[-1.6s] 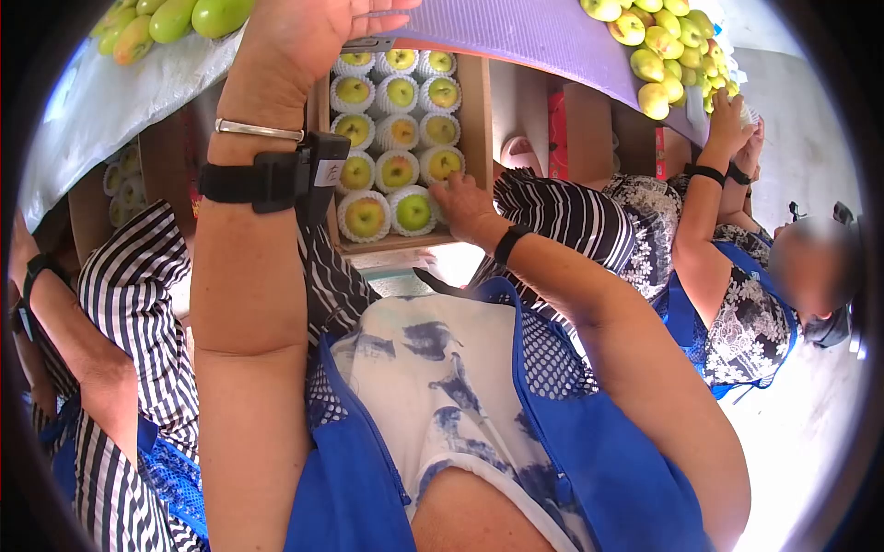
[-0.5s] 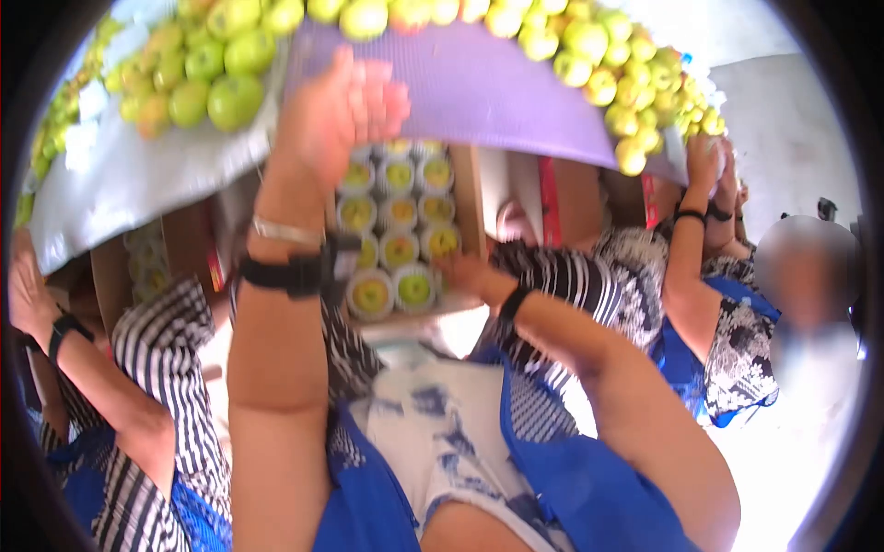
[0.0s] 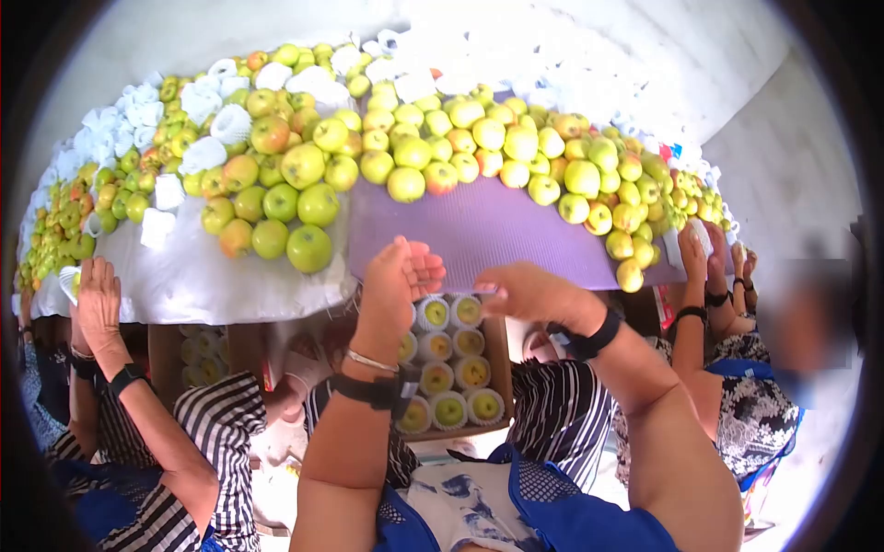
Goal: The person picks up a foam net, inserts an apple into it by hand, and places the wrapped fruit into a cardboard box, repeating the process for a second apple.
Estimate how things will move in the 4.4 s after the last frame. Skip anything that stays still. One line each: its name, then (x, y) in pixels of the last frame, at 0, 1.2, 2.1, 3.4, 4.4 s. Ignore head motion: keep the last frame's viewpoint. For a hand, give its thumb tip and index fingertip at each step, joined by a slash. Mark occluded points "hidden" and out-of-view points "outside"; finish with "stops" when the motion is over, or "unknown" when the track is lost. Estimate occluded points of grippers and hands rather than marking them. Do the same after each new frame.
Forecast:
white foam net sleeve: hidden (406, 67) (450, 222) (489, 255) (465, 238)
left hand: (397, 237)/(425, 251) (388, 235)/(413, 241) (429, 228)/(426, 215) (477, 250)/(475, 235) (471, 239)/(451, 201)
right hand: (484, 312)/(481, 289) (411, 74)/(414, 67) (464, 222)/(463, 196) (482, 223)/(476, 226) (485, 217)/(472, 220)

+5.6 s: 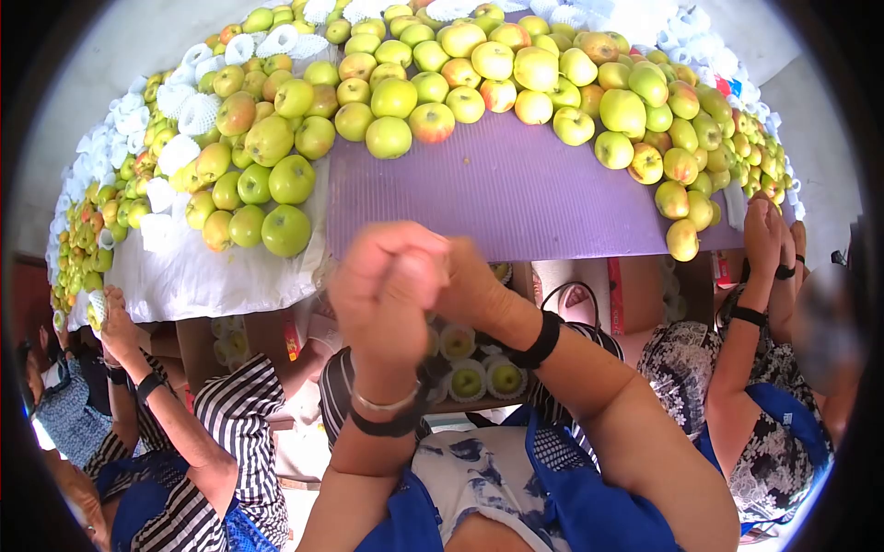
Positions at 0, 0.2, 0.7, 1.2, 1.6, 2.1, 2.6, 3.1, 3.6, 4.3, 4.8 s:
white foam net sleeve: hidden hidden (394, 320) (409, 224) (417, 241) (316, 199) (280, 203) (307, 200) (350, 197) (387, 206) (394, 183)
red-blushed yellow apple: (431, 123) (431, 123) (431, 123) (431, 123) (431, 123) (431, 123) (425, 123) (424, 172) (401, 225) (418, 205) (428, 197)
left hand: (415, 253)/(426, 237) (422, 299)/(438, 274) (272, 303)/(301, 274) (303, 225)/(348, 173) (385, 235)/(390, 210) (278, 224)/(283, 215) (243, 232)/(252, 221) (281, 211)/(281, 209) (345, 203)/(331, 206) (380, 203)/(373, 196) (397, 215)/(392, 204)
right hand: (394, 274)/(415, 270) (397, 278)/(422, 269) (378, 330)/(394, 315) (410, 255)/(420, 245) (438, 246)/(446, 239) (437, 200)/(455, 171) (424, 142)/(420, 94) (436, 176)/(427, 144) (418, 256)/(388, 193) (418, 228)/(413, 187) (412, 225)/(433, 177)

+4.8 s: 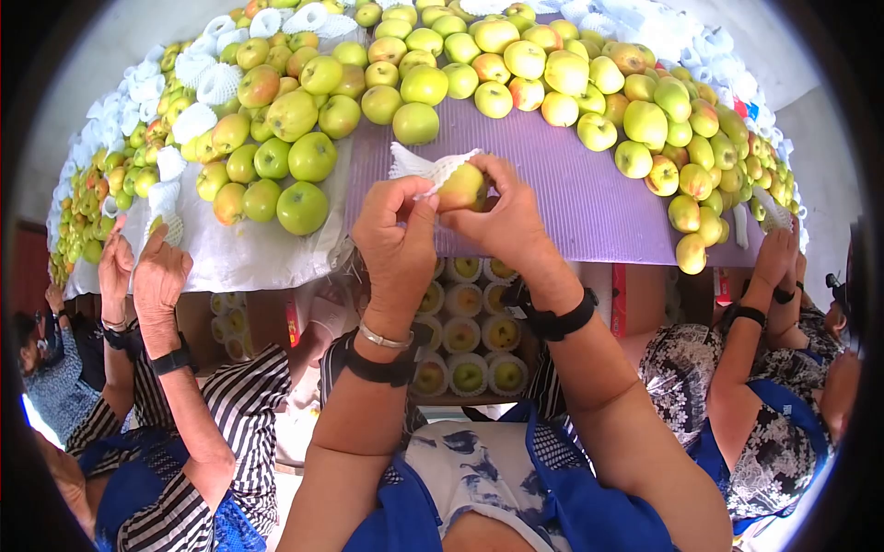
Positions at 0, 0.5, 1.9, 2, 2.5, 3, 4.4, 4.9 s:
white foam net sleeve: (428, 168) (451, 165) (432, 162) (443, 169) (470, 196) (478, 194) (428, 177) (449, 184)
red-blushed yellow apple: (460, 186) (477, 180) (434, 188) (444, 192) (468, 205) (472, 204) (434, 178) (462, 187)
left hand: (430, 200)/(426, 189) (439, 202)/(439, 196) (420, 184)/(434, 157) (434, 194)/(441, 163) (467, 220)/(449, 168) (465, 208)/(453, 169) (380, 181)/(411, 160) (408, 183)/(432, 153)
right hand: (442, 212)/(465, 167) (458, 203)/(493, 151) (453, 218)/(458, 199) (483, 183)/(497, 151) (502, 170)/(518, 161) (491, 174)/(492, 165) (433, 240)/(431, 231) (487, 187)/(490, 151)

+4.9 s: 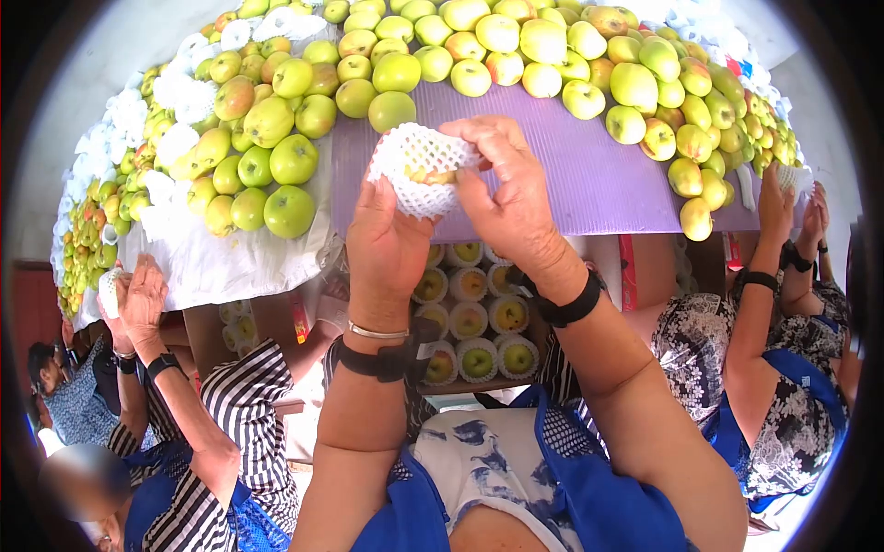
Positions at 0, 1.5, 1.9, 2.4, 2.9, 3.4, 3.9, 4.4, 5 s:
white foam net sleeve: (420, 170) (438, 205) (441, 201) (440, 235) (513, 313) (418, 322) (410, 325) (415, 331) (419, 329)
red-blushed yellow apple: (425, 171) (438, 202) (448, 198) (456, 232) (527, 312) (422, 320) (413, 324) (416, 330) (421, 328)
left hand: (377, 174)/(401, 140) (391, 182)/(434, 157) (389, 172)/(440, 158) (426, 202)/(458, 178) (269, 198)/(361, 172) (216, 232)/(296, 193) (203, 246)/(278, 205) (203, 245)/(284, 201) (218, 236)/(296, 200)
right hand: (461, 167)/(457, 129) (469, 161)/(454, 141) (454, 225)/(424, 142) (441, 236)/(429, 173) (553, 300)/(504, 259) (431, 336)/(424, 299) (416, 334)/(419, 296) (421, 336)/(414, 308) (425, 330)/(420, 300)

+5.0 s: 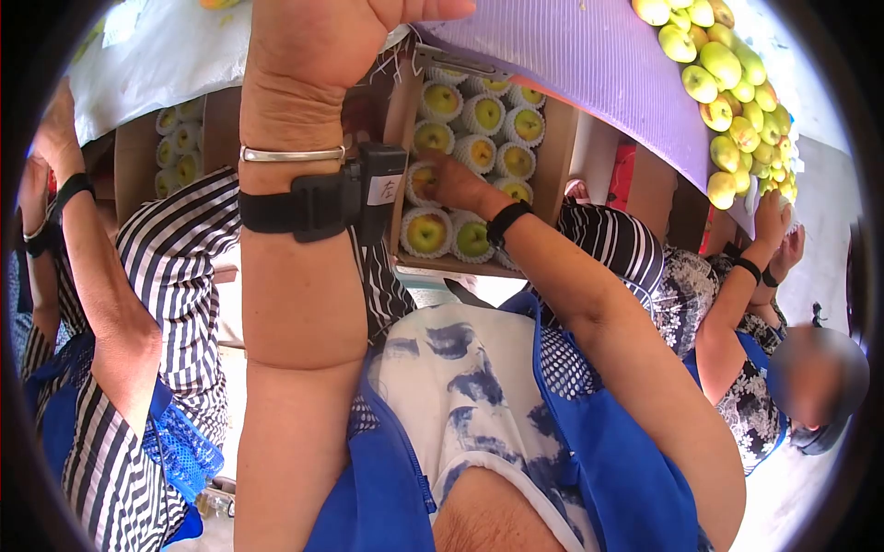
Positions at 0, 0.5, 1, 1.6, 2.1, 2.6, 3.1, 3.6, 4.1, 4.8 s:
right hand: (422, 190)/(423, 154) (435, 198)/(435, 179) outside unknown

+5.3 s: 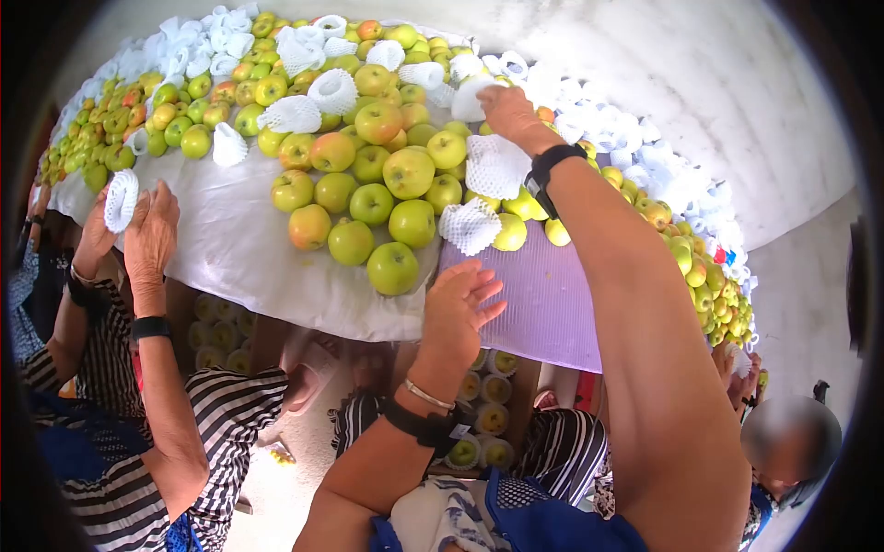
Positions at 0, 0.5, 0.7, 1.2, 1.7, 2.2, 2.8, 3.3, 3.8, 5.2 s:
white foam net sleeve: (474, 99) (531, 191) (531, 241) (545, 303) (554, 306) (551, 307) (542, 317) (560, 306) (556, 312) hidden
white foam net sleeve: hidden (481, 195) (483, 233) (468, 242) (493, 267) stops
left hand: (464, 268)/(477, 265) (456, 264)/(471, 265) (466, 264)/(482, 265) (464, 255)/(462, 247) (519, 286)/(523, 282) (537, 303)/(536, 288) (527, 289)/(540, 285) (533, 297)/(550, 286) (561, 300)/(556, 281) (631, 372)/(608, 386)
right hand: (484, 108)/(479, 103) (550, 225)/(542, 210) (551, 257)/(544, 246) (566, 300)/(571, 297) (579, 309)/(587, 302) (552, 324)/(563, 301) (558, 322)/(558, 306) (599, 310)/(591, 293) (583, 305)/(585, 287) (516, 360)/(518, 345)

